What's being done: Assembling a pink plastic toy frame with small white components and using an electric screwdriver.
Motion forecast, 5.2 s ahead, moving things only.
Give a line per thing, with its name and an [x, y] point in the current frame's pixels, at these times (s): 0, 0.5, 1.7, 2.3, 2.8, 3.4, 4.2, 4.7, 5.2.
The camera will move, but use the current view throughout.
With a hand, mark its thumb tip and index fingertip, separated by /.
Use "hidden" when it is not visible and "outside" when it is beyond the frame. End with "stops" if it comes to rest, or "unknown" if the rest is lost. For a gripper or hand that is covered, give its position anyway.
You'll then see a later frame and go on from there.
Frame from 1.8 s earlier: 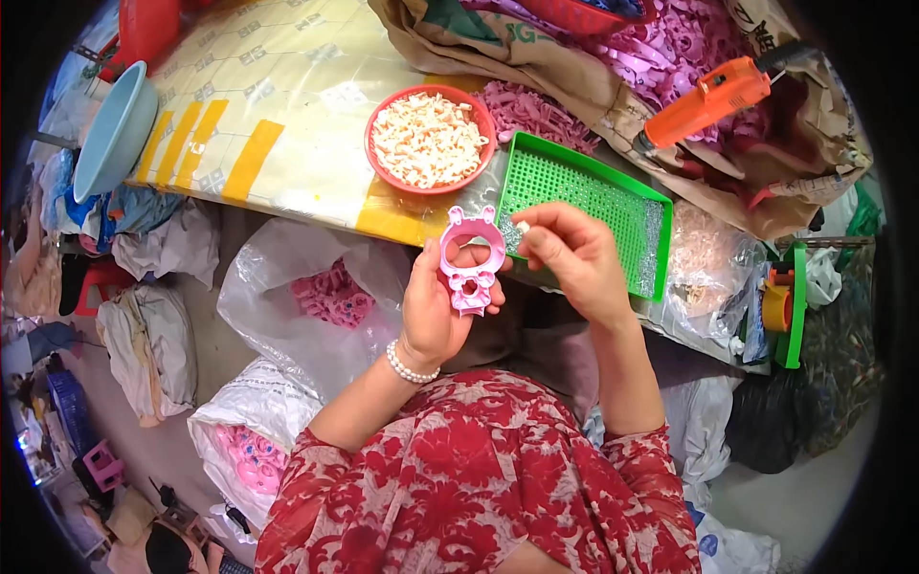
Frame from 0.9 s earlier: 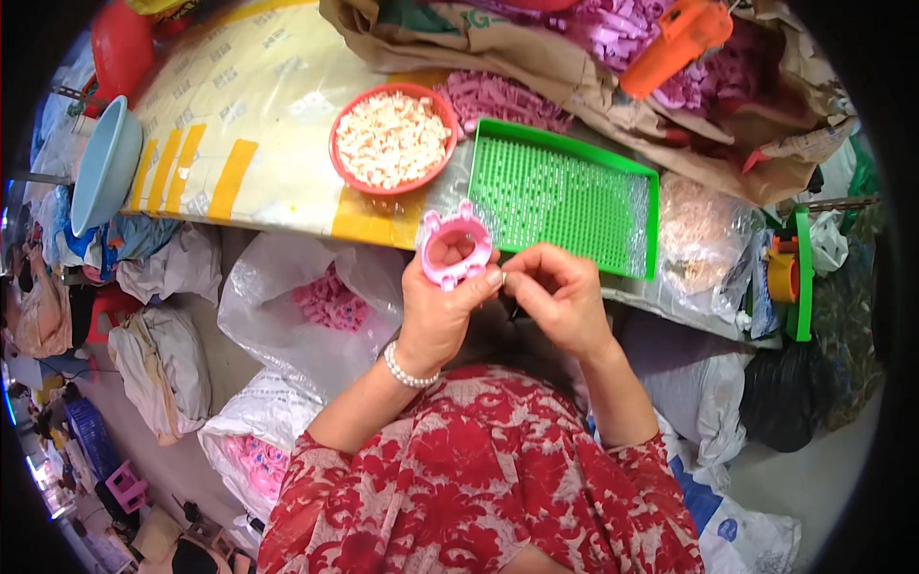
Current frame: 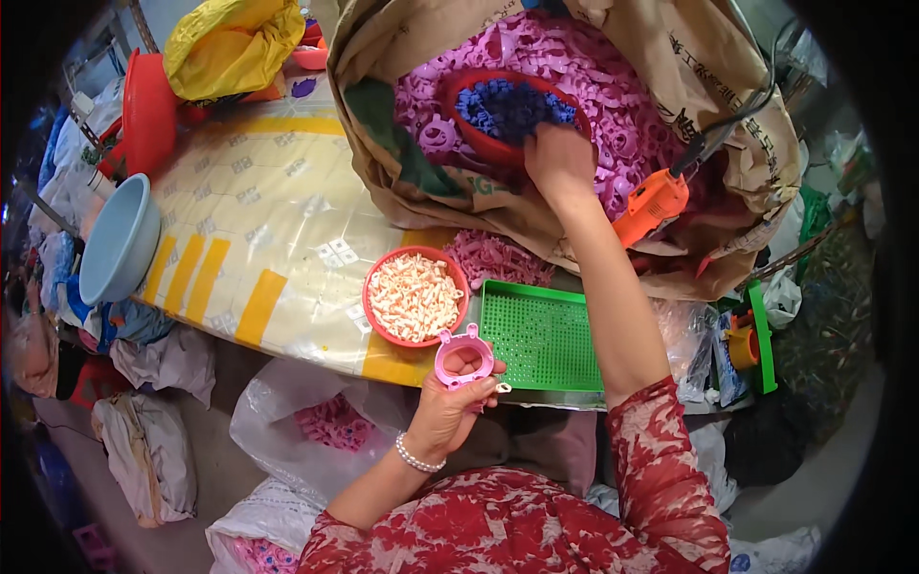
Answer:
pink bunny-shaped toy frame: [464, 362] [469, 357] [503, 375] [506, 383] [506, 391] [506, 397] [501, 392] [516, 397] [515, 398]
small white plastic piece: [503, 387] [508, 383] hidden hidden hidden hidden [544, 404] [550, 408] [536, 410]
small blue plastic piece: hidden hidden [528, 382] [507, 404] [509, 413] [510, 421] [507, 414] [516, 418] [516, 420]
left hand: [493, 382]/[487, 346] [498, 377]/[494, 341] [462, 350]/[510, 344] [465, 371]/[512, 360] [476, 371]/[527, 371] [485, 373]/[531, 365] [480, 376]/[517, 376] [481, 377]/[528, 379] [485, 381]/[519, 373]
right hand: [533, 138]/[544, 140] [538, 137]/[543, 133] [534, 388]/[533, 378] [513, 404]/[525, 384] [560, 387]/[564, 362] [525, 418]/[527, 400] [549, 412]/[547, 391] [550, 415]/[546, 396] [545, 415]/[552, 407]

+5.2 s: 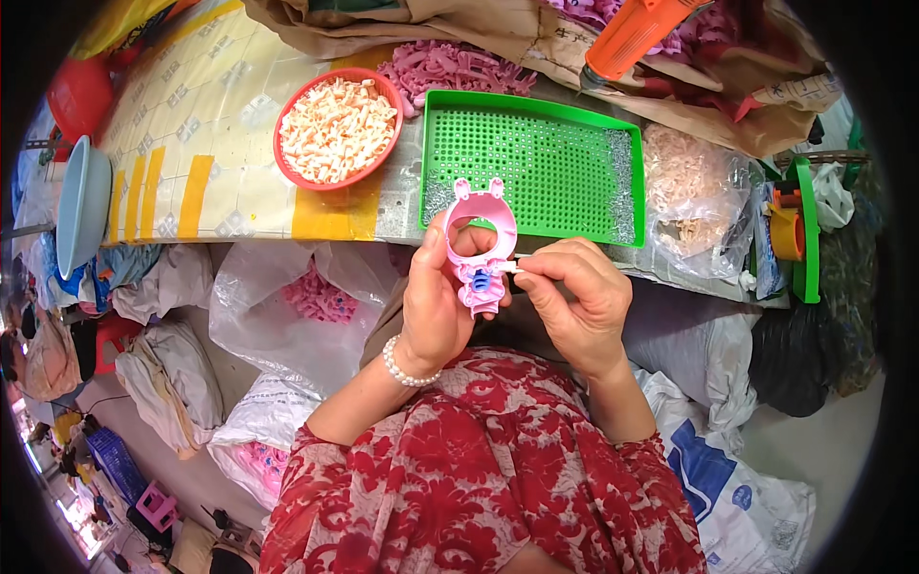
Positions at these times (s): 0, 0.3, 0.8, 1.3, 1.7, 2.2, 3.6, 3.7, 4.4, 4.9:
pink bunny-shaped toy frame: [480, 250] [483, 252] [490, 258] [484, 257] [486, 262] [482, 257] [495, 265] [500, 266] [503, 275] [518, 270]
small white plastic piece: [507, 267] [502, 271] [499, 273] [497, 275] [499, 280] hidden [504, 290] [509, 290] [512, 298] [527, 290]
small blue plastic piece: [481, 281] [483, 282] [485, 291] [482, 286] [479, 289] [475, 289] [487, 296] [492, 295] [496, 302] [508, 297]
small white plastic piece: hidden hidden hidden hidden hidden hidden hidden hidden [684, 229] [581, 285]
left hand: [431, 227]/[485, 214] [436, 233]/[475, 202] [458, 253]/[482, 211] [434, 233]/[481, 214] [432, 226]/[504, 245] [424, 231]/[494, 235] [443, 231]/[514, 253] [452, 237]/[516, 237] [455, 241]/[517, 259] [471, 237]/[531, 254]
right hand: [522, 275]/[531, 264] [513, 278]/[528, 274] [510, 276]/[530, 280] [512, 274]/[523, 268] [525, 261]/[538, 238] [486, 273]/[509, 203] [724, 242]/[723, 238] [695, 228]/[696, 223] [691, 237]/[692, 233] [596, 281]/[592, 273]

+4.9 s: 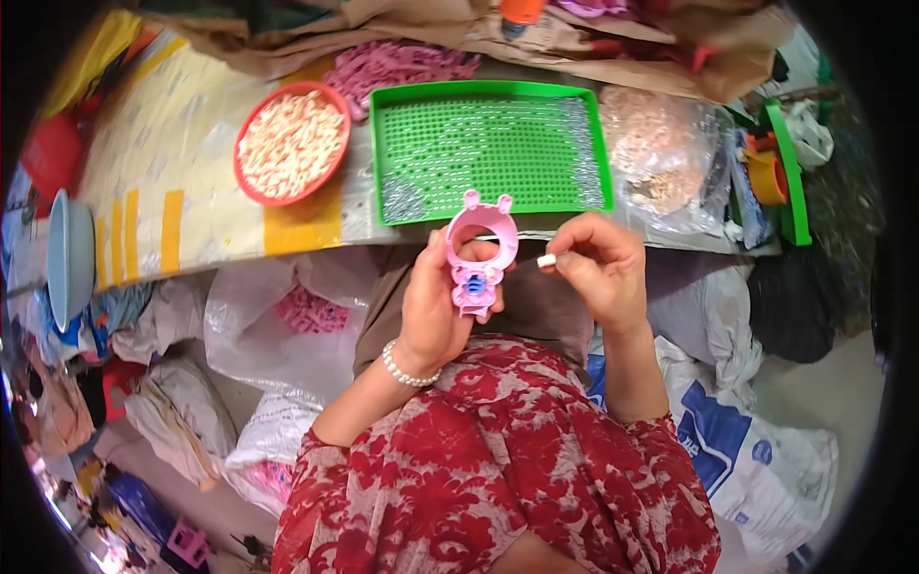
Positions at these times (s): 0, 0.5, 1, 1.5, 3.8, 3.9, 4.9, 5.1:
pink bunny-shaped toy frame: [481, 255] [462, 247] [463, 242] [462, 240] [467, 253] [467, 254] [469, 261] [469, 261]
small white plastic piece: [494, 274] [482, 256] hidden hidden hidden hidden hidden hidden
small white plastic piece: [547, 260] [491, 268] [471, 268] hidden [456, 278] [456, 278] [453, 289] [453, 288]
left hand: [428, 231]/[492, 237] [412, 239]/[454, 208] [425, 254]/[449, 201] [428, 255]/[447, 202] [419, 245]/[459, 213] [420, 245]/[459, 213] stops
right hand: [562, 253]/[556, 246] [506, 268]/[505, 264] [493, 262]/[501, 264] [477, 261]/[491, 262] [478, 281]/[478, 267] [478, 281]/[477, 267] [467, 297]/[473, 280] [471, 292]/[473, 278]

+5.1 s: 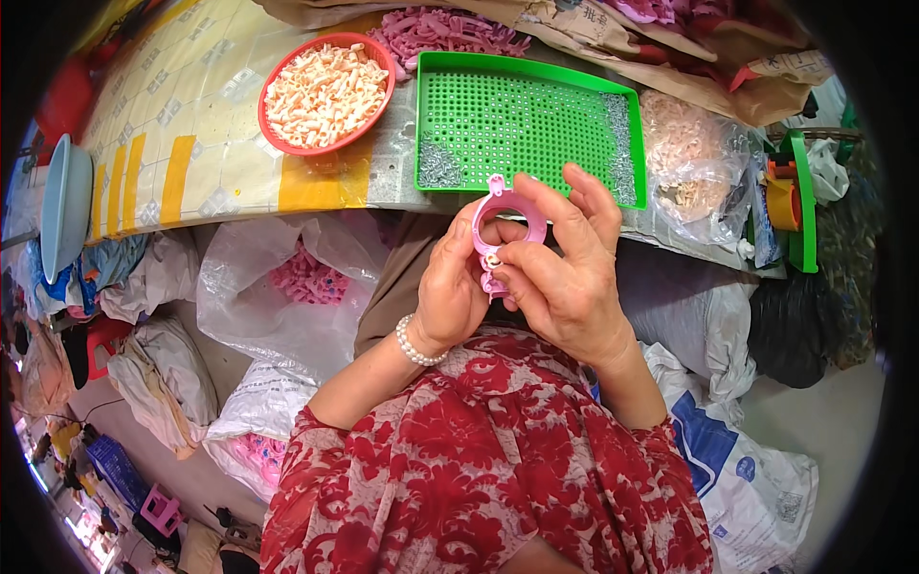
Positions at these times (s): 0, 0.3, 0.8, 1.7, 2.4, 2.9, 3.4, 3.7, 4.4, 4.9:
pink bunny-shaped toy frame: [507, 237] [505, 236] [511, 236] [512, 253] [513, 246] [516, 251] [515, 254] [512, 253] [511, 227] [461, 180]
small white plastic piece: [491, 261] [490, 259] [488, 259] hidden hidden hidden hidden [494, 268] [483, 243] hidden
left hand: [457, 215]/[504, 193] [457, 215]/[504, 194] [459, 218]/[503, 195] [505, 248]/[518, 223] [505, 246]/[511, 225] [490, 240]/[514, 219] [517, 261]/[516, 217] [523, 263]/[511, 211] [518, 248]/[502, 189] [461, 204]/[444, 143]
right hand: [508, 268]/[515, 253] [506, 266]/[508, 250] [505, 263]/[506, 240] [546, 215]/[554, 220] [522, 252]/[534, 214] [518, 257]/[537, 228] [548, 240]/[542, 228] [549, 236]/[543, 230] [544, 227]/[544, 216] [487, 32]/[487, 24]

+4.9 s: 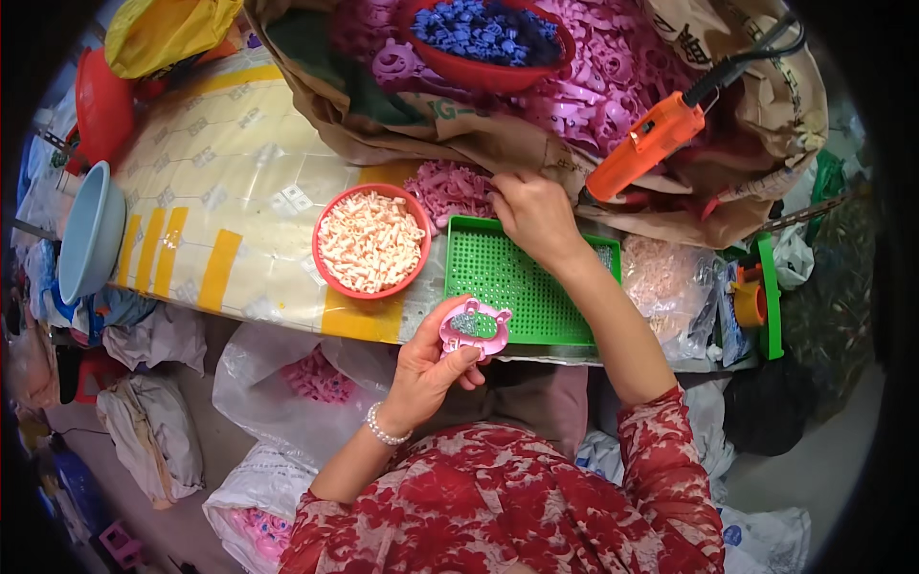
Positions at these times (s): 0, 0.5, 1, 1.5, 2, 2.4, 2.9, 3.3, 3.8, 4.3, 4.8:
pink bunny-shaped toy frame: [474, 331] [456, 310] [472, 312] [476, 325] [453, 348] [447, 361] [457, 373] [475, 368] [488, 359] [483, 340] [484, 340]
small pink plastic lever: hidden [497, 184] [506, 324] [510, 343] [508, 374] [532, 383] [513, 401] [515, 396] [521, 368] [515, 329] [505, 344]
left hand: [474, 352]/[462, 298] [459, 329]/[445, 276] [468, 331]/[471, 278] [466, 342]/[481, 281] [460, 356]/[480, 295] [395, 337]/[489, 310] [425, 358]/[500, 336] [479, 385]/[509, 328] [480, 377]/[504, 332] [495, 359]/[481, 333] [500, 359]/[487, 333]
right hand: [500, 193]/[501, 185] [509, 188]/[513, 184] [507, 307]/[504, 312] [515, 341]/[517, 330] [517, 379]/[521, 352] [521, 391]/[527, 371] [512, 408]/[515, 392] [515, 409]/[524, 394] [515, 396]/[522, 383] [519, 358]/[532, 344] [499, 396]/[513, 308]

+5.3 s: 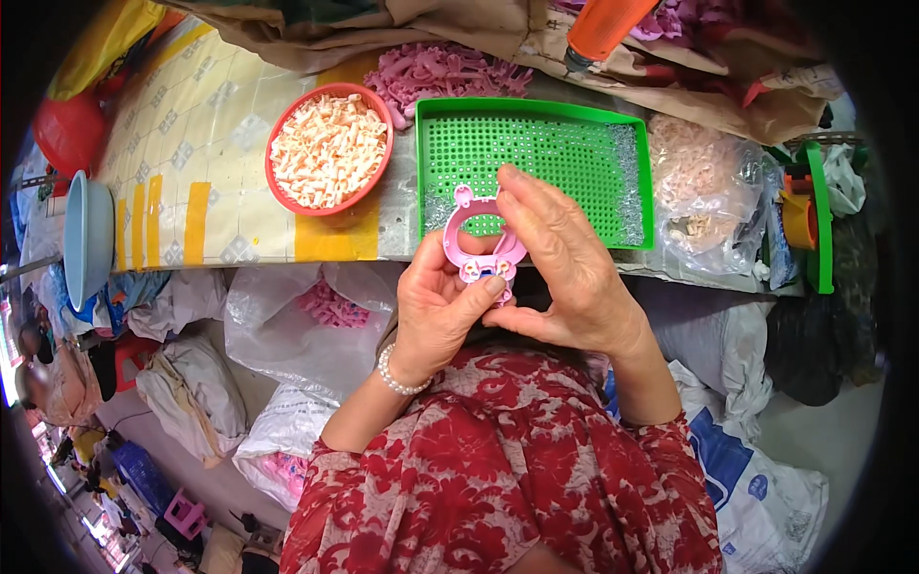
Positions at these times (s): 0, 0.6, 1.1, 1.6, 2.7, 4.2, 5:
pink bunny-shaped toy frame: [482, 245] [470, 252] [467, 243] [470, 239] [480, 231] [493, 229] [492, 232]
orange electric screwdriver: [606, 24] outside [673, 41] [667, 76] [668, 86] [702, 281] [692, 295]
left hand: [498, 279]/[484, 240] [485, 284]/[471, 251] [486, 275]/[470, 244] [488, 270]/[470, 241] [501, 280]/[479, 238] [514, 277]/[493, 239] [517, 277]/[493, 237]
right hand: [499, 313]/[503, 196] outside [644, 68]/[636, 24] [640, 71]/[617, 55] [641, 81]/[620, 63] [734, 349]/[603, 153] [678, 354]/[564, 163]

